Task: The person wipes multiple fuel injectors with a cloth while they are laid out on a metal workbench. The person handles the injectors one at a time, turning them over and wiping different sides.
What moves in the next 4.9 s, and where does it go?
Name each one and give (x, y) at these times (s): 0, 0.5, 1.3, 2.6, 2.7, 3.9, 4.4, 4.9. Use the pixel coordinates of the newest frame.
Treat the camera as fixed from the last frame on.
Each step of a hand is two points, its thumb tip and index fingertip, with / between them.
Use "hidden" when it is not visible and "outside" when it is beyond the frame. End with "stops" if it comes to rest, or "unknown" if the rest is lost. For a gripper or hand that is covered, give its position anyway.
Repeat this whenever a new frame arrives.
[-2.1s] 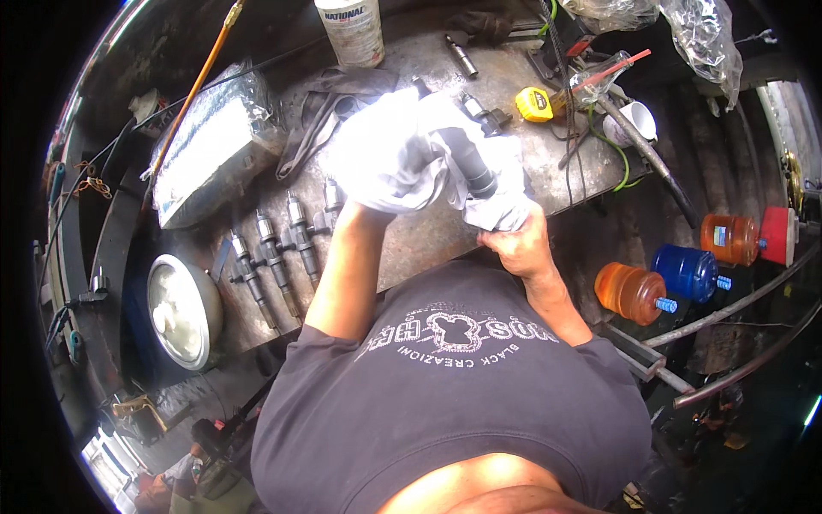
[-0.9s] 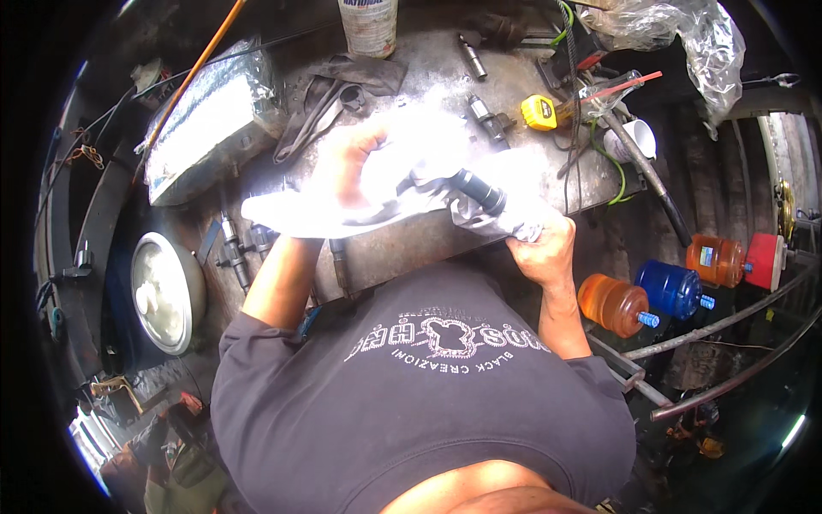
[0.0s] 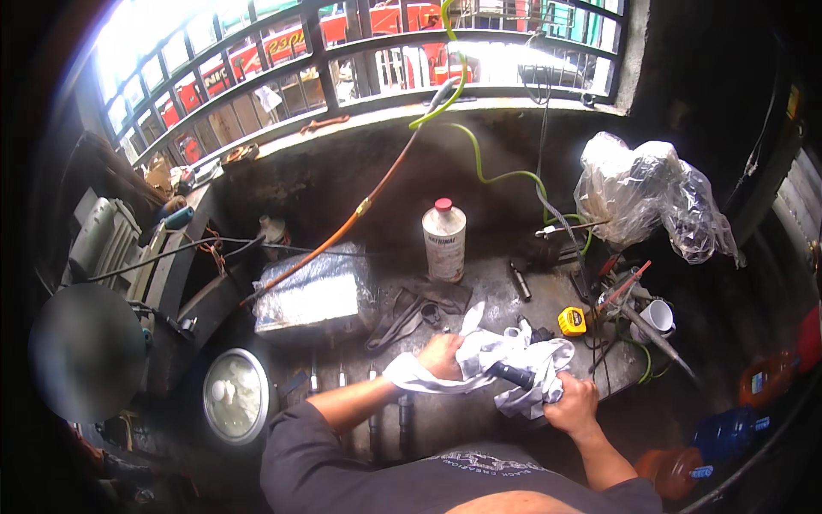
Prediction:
dark metal fuel injector: (511, 374) (505, 388) (498, 377) (495, 364) (495, 365) (512, 372) (507, 374) (481, 401)
white cloth: (485, 360) (481, 368) (459, 367) (452, 362) (451, 364) (503, 363) (495, 357) (466, 367)
left hand: (476, 369)/(480, 346) (471, 381)/(471, 360) (472, 378)/(471, 352) (492, 355)/(473, 326) (482, 353)/(474, 330) (502, 354)/(516, 355) (487, 339)/(501, 332) (472, 338)/(466, 317)
right hand: (550, 395)/(556, 387) (522, 422)/(516, 407) (521, 415)/(518, 400) (518, 408)/(516, 396) (519, 405)/(518, 394) (509, 425)/(500, 413) (502, 424)/(500, 419) (496, 444)/(482, 429)

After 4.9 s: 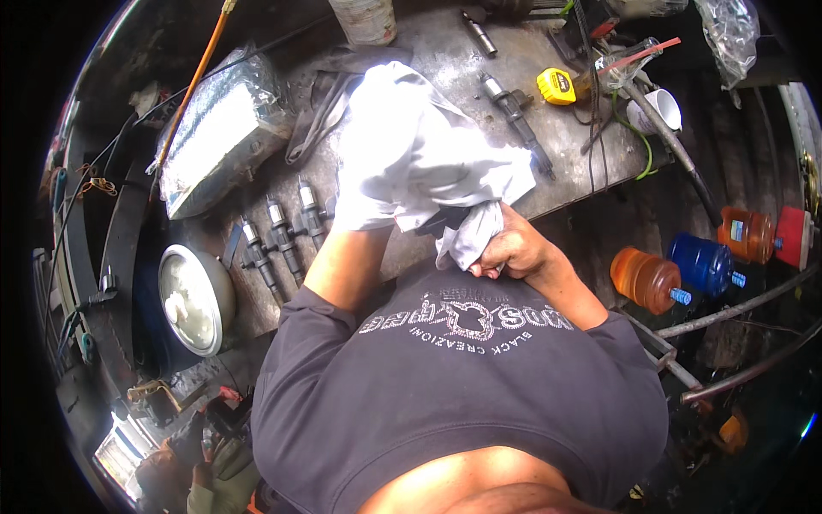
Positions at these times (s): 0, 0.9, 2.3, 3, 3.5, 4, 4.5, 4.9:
dark metal fuel injector: (450, 203) (454, 190) (477, 108) (472, 119) (489, 115) (477, 125) (455, 144) (481, 120)
white cloth: (417, 154) (419, 136) (398, 117) (447, 150) (480, 155) (491, 160) (387, 124) (440, 160)
left hand: (418, 109)/(403, 78) (373, 128)/(409, 64) (373, 106)/(410, 86) (483, 140)/(487, 133) (504, 144)/(501, 138) (520, 143)/(511, 112) (426, 78)/(422, 57) (478, 172)/(486, 142)
right hand: (479, 261)/(457, 240) (471, 250)/(460, 238) (492, 206)/(478, 192) (490, 210)/(481, 195) (484, 177)/(492, 162) (482, 185)/(488, 164) (480, 209)/(470, 196) (489, 222)/(476, 210)

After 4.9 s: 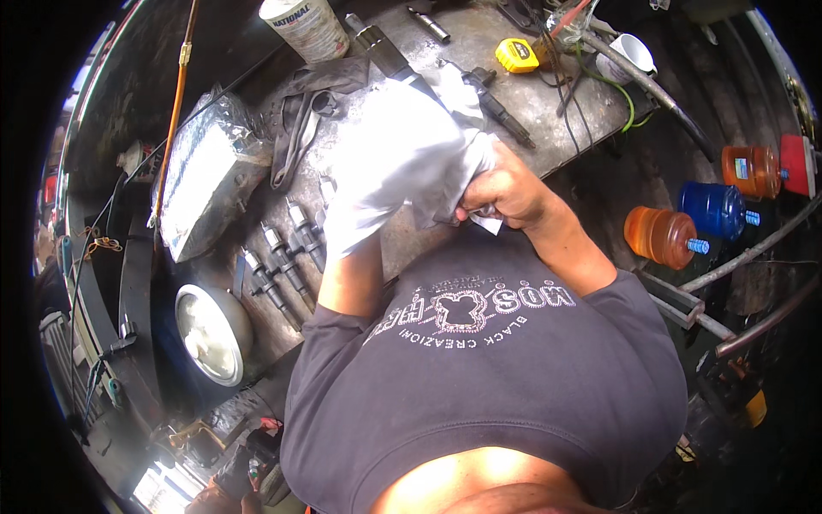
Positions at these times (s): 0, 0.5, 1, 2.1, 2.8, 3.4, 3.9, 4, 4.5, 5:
dark metal fuel injector: (430, 103) (439, 101) (479, 81) (472, 80) (482, 89) (481, 89) (481, 91) (480, 94) (479, 100) (476, 76)
white cloth: (401, 152) (426, 155) (384, 136) (393, 168) (404, 169) (406, 175) (412, 190) (414, 189) (423, 180) (422, 162)
left hand: (442, 154)/(441, 123) (450, 149)/(445, 126) (413, 111)/(406, 90) (358, 151)/(379, 133) (414, 145)/(400, 118) (408, 162)/(396, 128) (417, 157)/(413, 130) (406, 147)/(402, 119) (442, 167)/(424, 135) (448, 195)/(428, 117)
right hand: (464, 201)/(446, 192) (470, 191)/(450, 174) (505, 170)/(485, 164) (488, 182)/(471, 166) (485, 198)/(468, 173) (486, 200)/(479, 180) (480, 206)/(470, 160) (474, 220)/(462, 151) (469, 208)/(472, 192) (481, 178)/(476, 174)

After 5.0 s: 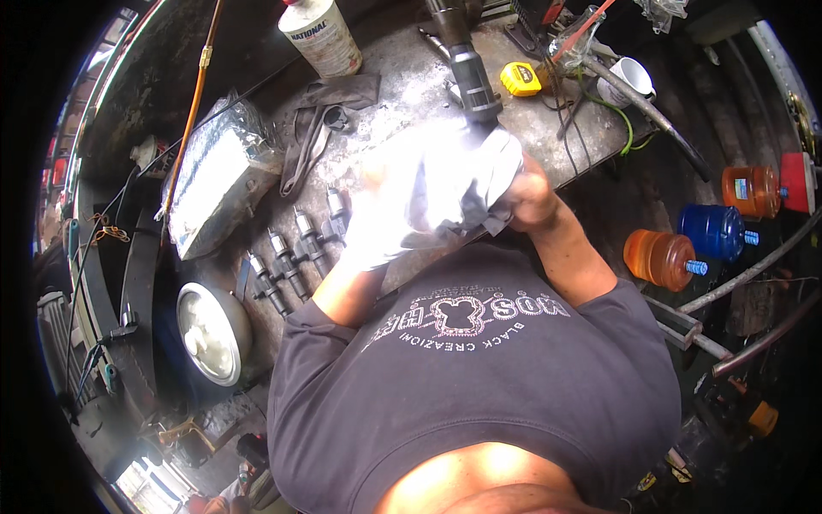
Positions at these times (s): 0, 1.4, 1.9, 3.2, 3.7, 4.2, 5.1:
dark metal fuel injector: (479, 100) (451, 120) (414, 116) (422, 124) (528, 95) (512, 90) (501, 125)
white cloth: (426, 180) (416, 205) (406, 178) (411, 188) (483, 191) (452, 192) (447, 210)
left hand: (449, 212)/(434, 138) (439, 172)/(428, 146) (421, 155)/(405, 136) (421, 158)/(416, 145) (474, 178)/(460, 153) (486, 186)/(453, 150) (470, 202)/(462, 178)
right hand: (481, 197)/(476, 193) (445, 163)/(474, 147) (487, 124)/(449, 103) (465, 206)/(469, 176) (523, 100)/(504, 111) (512, 63)/(478, 75) (502, 98)/(486, 111)

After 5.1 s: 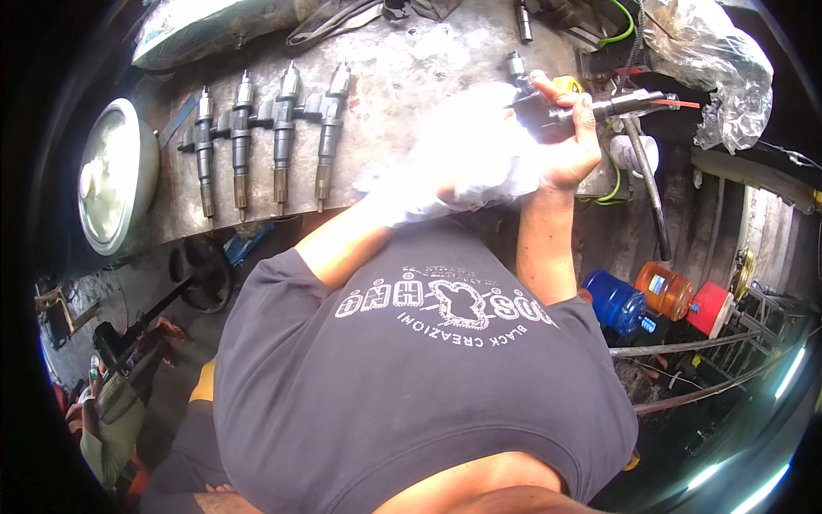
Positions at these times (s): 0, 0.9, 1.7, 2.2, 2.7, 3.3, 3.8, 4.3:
dark metal fuel injector: (568, 118) (626, 181) (619, 225) (618, 234) (610, 231) (608, 228) (597, 177) (577, 153)
white cloth: (465, 154) (488, 143) (538, 256) (528, 258) (543, 260) (537, 252) (464, 247) (449, 246)
left hand: (497, 159)/(498, 135) (515, 172)/(514, 145) (567, 244)/(556, 228) (544, 255)/(546, 243) (548, 235)/(555, 238) (558, 256)/(554, 250) (493, 240)/(488, 222) (470, 243)/(479, 228)
right hand: (585, 101)/(565, 99) (649, 168)/(634, 165) (617, 225)/(608, 230) (624, 225)/(617, 229) (620, 219)/(613, 223) (609, 215)/(604, 219) (609, 161)/(602, 163) (568, 145)/(558, 144)

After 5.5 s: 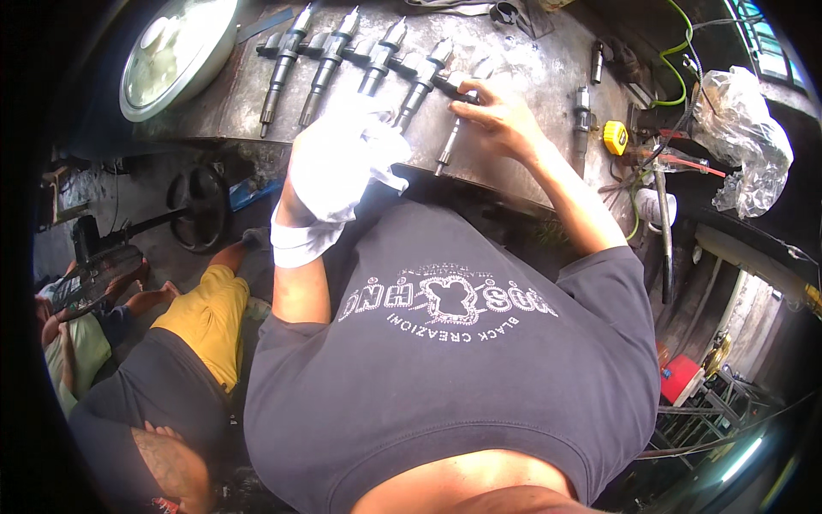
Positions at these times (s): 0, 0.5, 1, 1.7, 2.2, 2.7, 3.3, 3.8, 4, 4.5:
white cloth: (344, 161) (349, 164) (359, 174) (464, 217) (547, 224) (551, 184) (465, 160) (441, 182) (417, 168) (424, 165)
dark gray rag: (482, 8) (482, 8) (482, 8) (482, 8) (482, 8) (482, 8) (482, 8) (471, 0) (486, 4) (486, 25)
left hand: (367, 150)/(384, 112) (369, 165)/(382, 116) (389, 167)/(404, 133) (462, 242)/(487, 195) (542, 253)/(558, 207) (544, 225)/(543, 169) (466, 200)/(466, 158) (449, 230)/(473, 179) (424, 210)/(443, 159) (424, 230)/(449, 156)
right hand: (475, 123)/(456, 110) (477, 127)/(456, 112) (471, 125)/(451, 109) (502, 192)/(492, 177) (551, 229)/(552, 203) (533, 200)/(536, 171) (483, 203)/(474, 165) (529, 20)/(536, 14) (548, 51)/(548, 46) (498, 65)/(494, 59)

